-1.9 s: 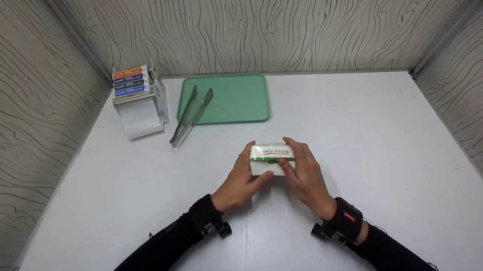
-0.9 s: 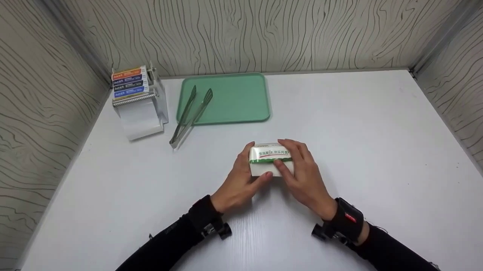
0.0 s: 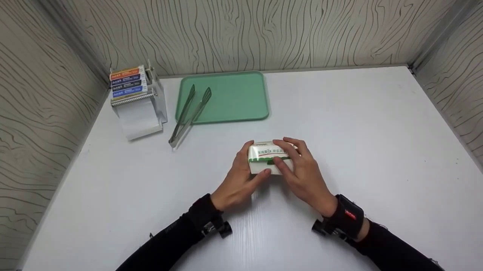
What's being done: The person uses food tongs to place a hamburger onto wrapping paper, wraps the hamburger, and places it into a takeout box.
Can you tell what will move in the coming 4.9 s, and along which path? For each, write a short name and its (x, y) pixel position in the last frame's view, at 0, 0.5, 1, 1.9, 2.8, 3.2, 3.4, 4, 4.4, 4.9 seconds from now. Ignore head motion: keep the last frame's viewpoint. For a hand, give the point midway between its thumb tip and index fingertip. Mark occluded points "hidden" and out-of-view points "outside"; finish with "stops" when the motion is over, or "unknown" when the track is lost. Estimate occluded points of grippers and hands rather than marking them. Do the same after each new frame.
right hand: (279, 156) (278, 158) (279, 157) (278, 160) (280, 155) (281, 155) (281, 156) (280, 158) (282, 159) (289, 160)

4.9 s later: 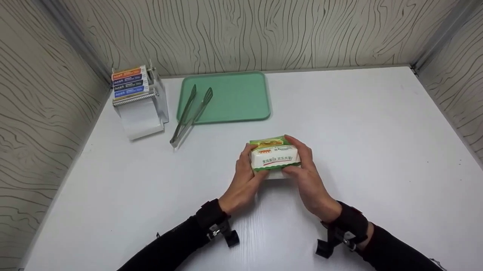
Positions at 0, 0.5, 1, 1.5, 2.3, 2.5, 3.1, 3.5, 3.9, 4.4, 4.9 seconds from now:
green and white burger takeout box: (275, 157) (276, 158) (276, 158) (276, 158) (274, 158) (274, 157) (273, 157) (271, 155) (268, 153) stops
left hand: (267, 163) (271, 163) (271, 164) (272, 164) (269, 163) (269, 164) (271, 162) (267, 158) (263, 154) stops
right hand: (290, 160) (294, 161) (295, 162) (294, 163) (290, 162) (290, 163) (287, 158) (283, 158) (285, 154) (289, 150) (285, 157)

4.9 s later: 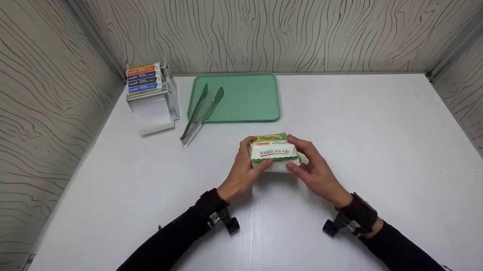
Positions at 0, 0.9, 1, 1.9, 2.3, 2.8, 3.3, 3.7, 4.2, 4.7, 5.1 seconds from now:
right hand: (293, 159) (292, 163) (290, 163) (288, 168) (289, 166) (289, 167) (290, 164) (289, 164) (289, 166) (288, 168) (290, 164)

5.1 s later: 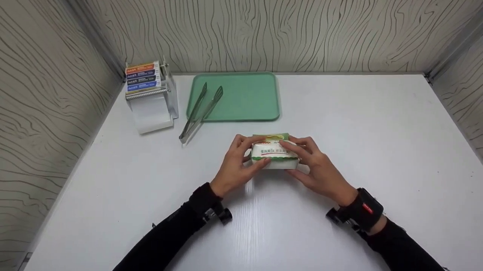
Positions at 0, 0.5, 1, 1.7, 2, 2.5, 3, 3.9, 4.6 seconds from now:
left hand: (274, 157) (276, 166) (275, 165) (275, 167) (275, 167) (275, 168) (275, 167) stops
right hand: (289, 164) (288, 164) (289, 164) (292, 160) (292, 161) (293, 162) (292, 160) (294, 161) (298, 152)

